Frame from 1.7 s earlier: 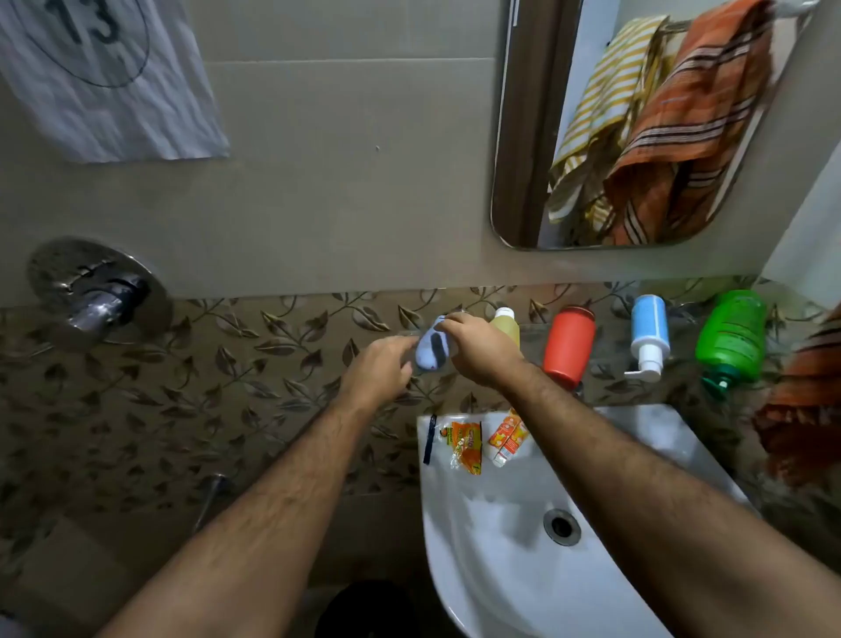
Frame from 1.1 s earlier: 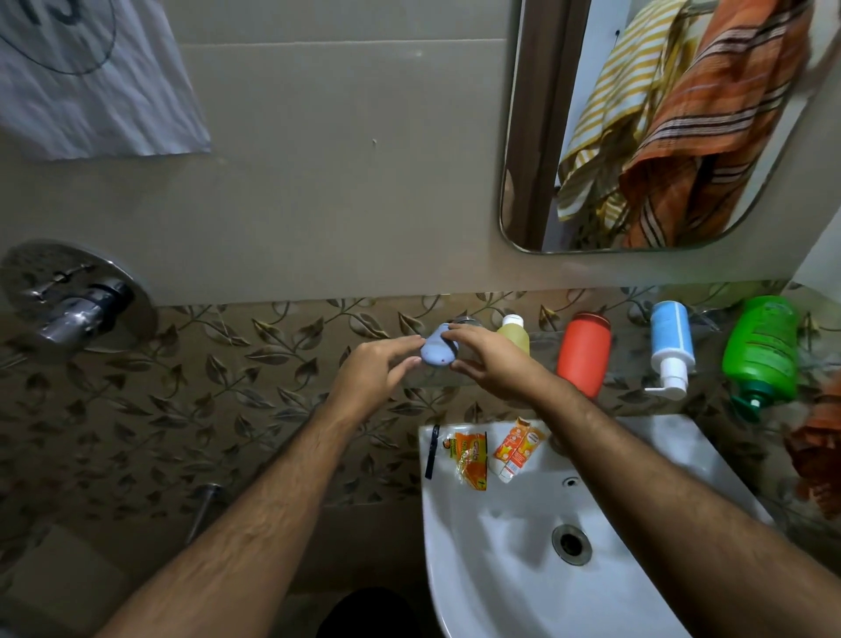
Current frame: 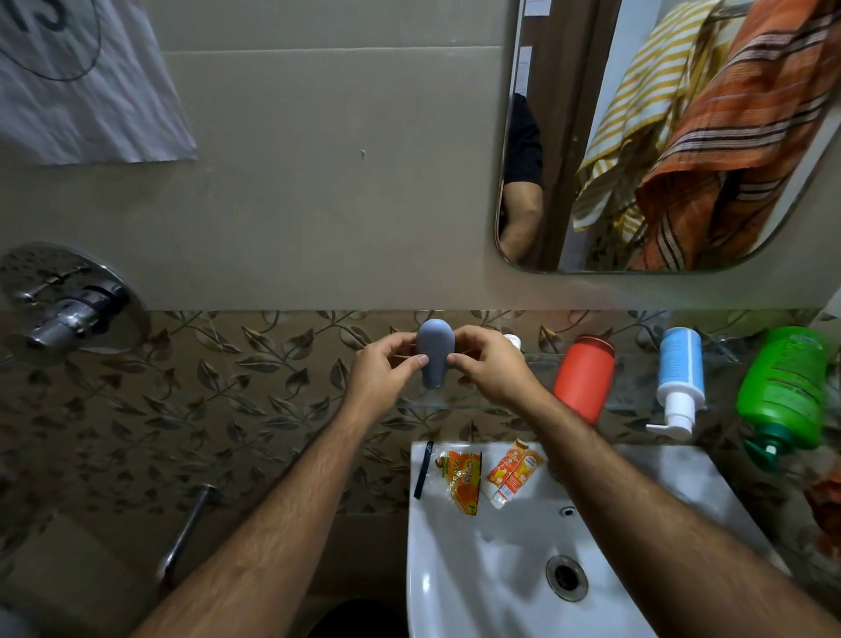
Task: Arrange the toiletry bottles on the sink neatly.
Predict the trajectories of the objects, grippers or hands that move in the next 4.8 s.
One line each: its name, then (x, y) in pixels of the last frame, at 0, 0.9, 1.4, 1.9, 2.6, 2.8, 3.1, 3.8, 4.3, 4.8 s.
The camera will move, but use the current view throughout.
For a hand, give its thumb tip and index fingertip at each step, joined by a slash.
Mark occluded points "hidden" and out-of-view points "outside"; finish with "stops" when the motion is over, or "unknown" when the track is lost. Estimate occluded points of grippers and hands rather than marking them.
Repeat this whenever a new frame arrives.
small yellow squeeze bottle: (510, 346) (509, 373) (514, 367) (527, 350) (515, 346) stops
red conditioner bottle: (583, 378) (583, 378) (583, 378) (583, 378) (583, 378) (583, 378) (583, 397) (615, 370) (625, 324) (619, 325)
left hand: (424, 357)/(424, 336) (510, 408)/(505, 354) (510, 388)/(506, 354) (509, 359)/(502, 334) (501, 357)/(488, 332) (496, 360)/(485, 332) (514, 402)/(532, 379) (580, 383)/(582, 344) (598, 354)/(583, 315) (593, 357)/(581, 319)
right hand: (448, 354)/(443, 342) (528, 373)/(503, 353) (515, 392)/(503, 351) (534, 344)/(525, 340) (530, 347)/(519, 336) (538, 347)/(528, 322) (584, 379)/(564, 351) (608, 383)/(581, 343) (623, 323)/(616, 301) (616, 345)/(606, 314)

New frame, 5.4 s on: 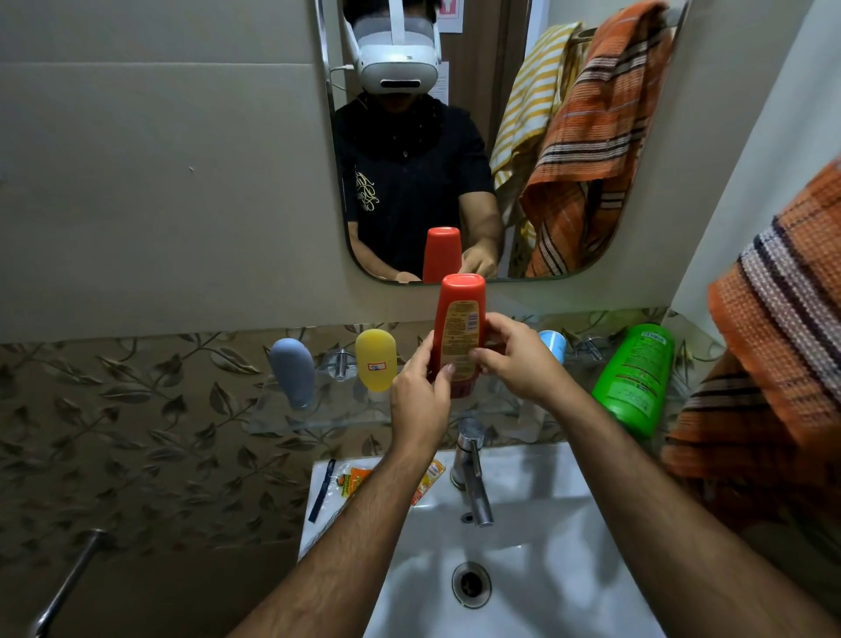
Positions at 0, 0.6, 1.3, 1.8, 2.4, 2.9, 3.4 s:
light blue bottle with white pump: (551, 350) (538, 375) (537, 373) (537, 370) (541, 352) (544, 343) (543, 342)
left hand: (448, 365)/(434, 327) (485, 430)/(509, 390) (515, 397)/(518, 357) (501, 385)/(502, 348) (505, 386)/(507, 346) (529, 385)/(519, 332) (524, 393)/(525, 364)
right hand: (472, 353)/(462, 326) (563, 390)/(532, 357) (549, 400)/(522, 352) (547, 395)/(522, 344) (546, 381)/(525, 338) (547, 360)/(541, 322) (565, 361)/(563, 312)

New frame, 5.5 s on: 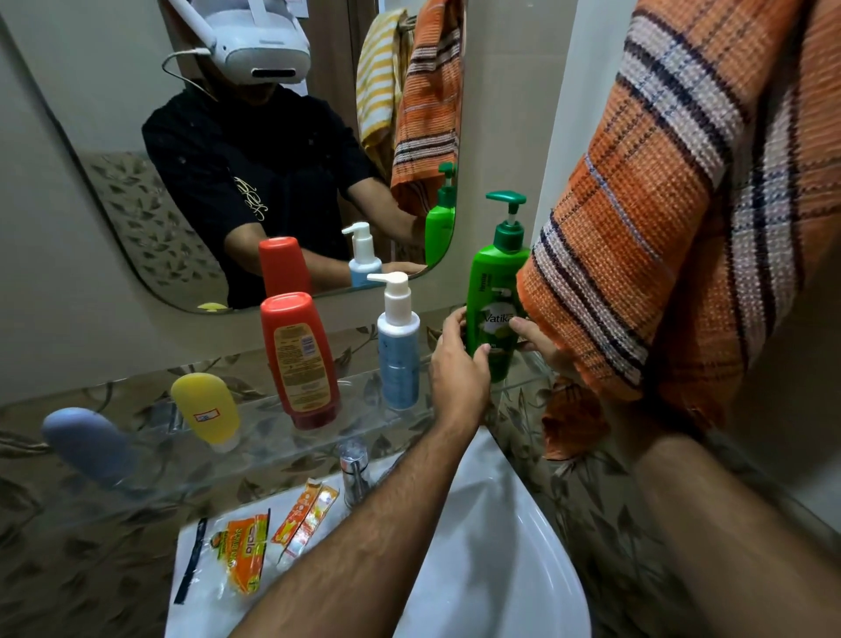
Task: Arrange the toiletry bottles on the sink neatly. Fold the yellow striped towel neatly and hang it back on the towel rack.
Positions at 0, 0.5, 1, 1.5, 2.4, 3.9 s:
left hand: (485, 345)/(465, 308) (487, 345)/(463, 307) (506, 412)/(469, 358) (394, 601)/(407, 459) unknown

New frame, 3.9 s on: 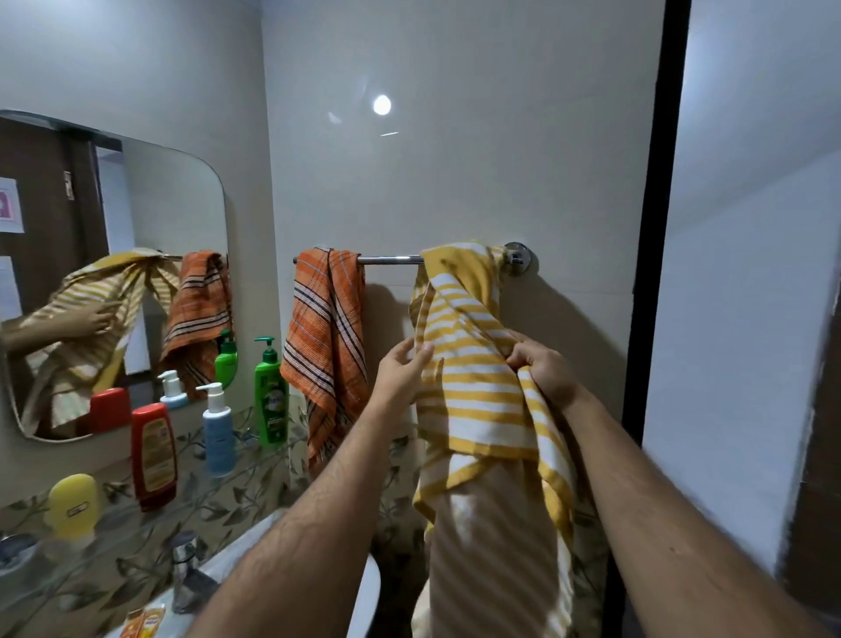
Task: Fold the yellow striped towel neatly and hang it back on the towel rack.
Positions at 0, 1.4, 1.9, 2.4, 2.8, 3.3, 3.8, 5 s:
yellow and white striped towel: (484, 414) (449, 586) (447, 587) (360, 542) (298, 556) (240, 592) outside outside
left hand: (432, 344)/(422, 343) (448, 400)/(455, 414) (409, 415)/(434, 393) (335, 360)/(335, 358) (254, 392)/(249, 419) (221, 452)/(219, 467) outside outside
right hand: (504, 368)/(496, 373) (478, 497)/(477, 510) unknown

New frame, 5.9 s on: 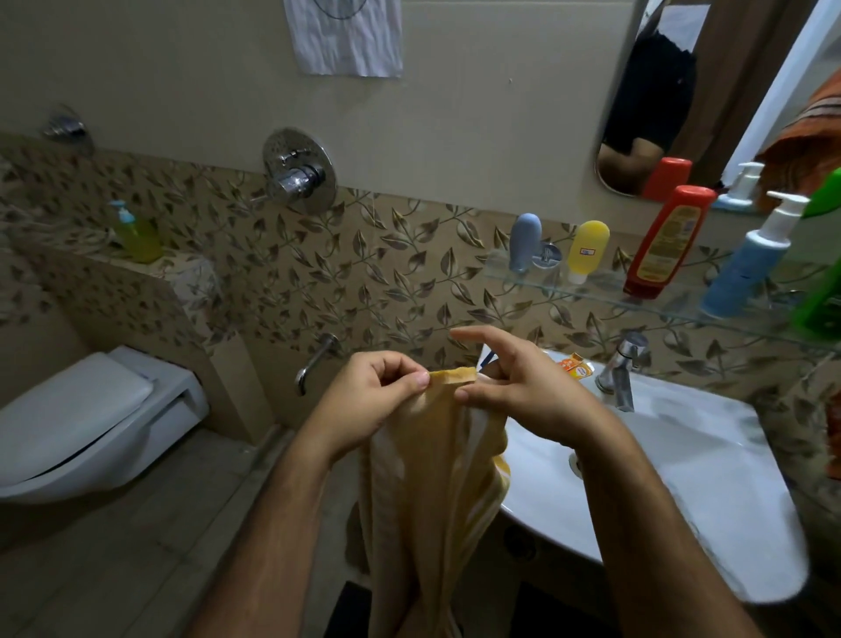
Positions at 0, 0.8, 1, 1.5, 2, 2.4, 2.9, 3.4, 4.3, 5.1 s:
yellow and white striped towel: (431, 493) (455, 490) (451, 477) (433, 458) (417, 508) (419, 489) (438, 502) (436, 493) (439, 486) (468, 468)
left hand: (426, 374)/(432, 384) (447, 378)/(445, 407) (421, 389)/(416, 403) (354, 316)/(359, 326) (428, 361)/(432, 365) (391, 374)/(399, 383) (445, 364)/(446, 370) (411, 356)/(418, 367) (426, 375)/(428, 392) (446, 356)/(449, 370)
right hand: (451, 389)/(446, 332) (482, 340)/(481, 352) (514, 329)/(514, 332) (568, 299)/(552, 290) (425, 384)/(413, 369) (472, 358)/(468, 349) (451, 370)/(454, 378) (478, 362)/(473, 321) (477, 349)/(479, 361) (507, 337)/(512, 344)

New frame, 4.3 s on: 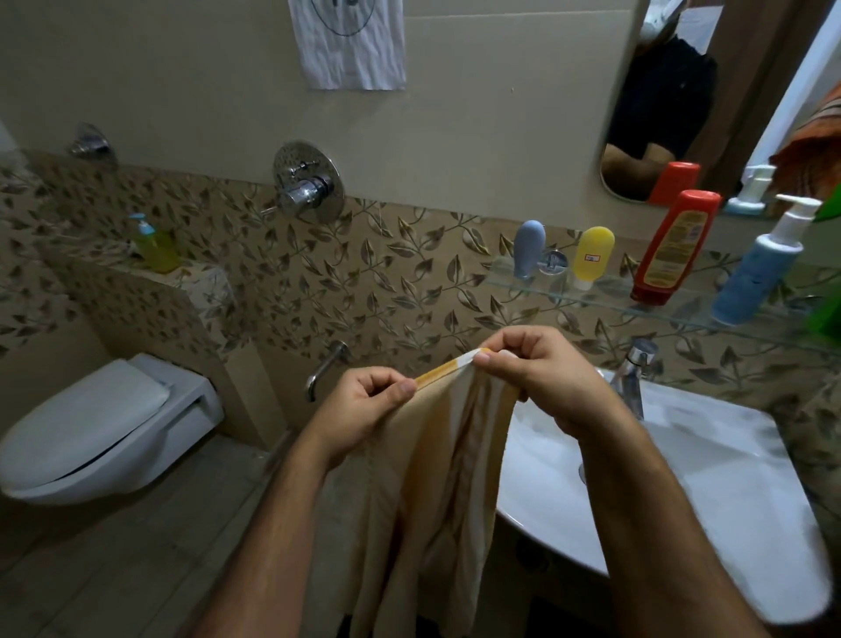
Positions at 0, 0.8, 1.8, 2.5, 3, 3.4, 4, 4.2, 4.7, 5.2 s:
yellow and white striped towel: (434, 493) (462, 476) (437, 483) (415, 516) (419, 498) (420, 526) (427, 542) (445, 551) (489, 546) (517, 537)
left hand: (423, 383)/(425, 399) (442, 363)/(445, 377) (402, 333)/(406, 346) (444, 366)/(447, 378) (397, 358)/(395, 381) (438, 369)/(430, 387) (445, 396)/(449, 405) (461, 408)/(463, 416) (490, 407)/(490, 413) (466, 420)/(471, 431)
right hand: (474, 356)/(475, 368) (502, 344)/(507, 352) (493, 357)/(494, 369) (445, 378)/(433, 362) (484, 365)/(476, 359) (433, 390)/(436, 401) (457, 414)/(451, 371) (463, 415)/(464, 426) (491, 429)/(474, 399) (519, 411)/(512, 406)

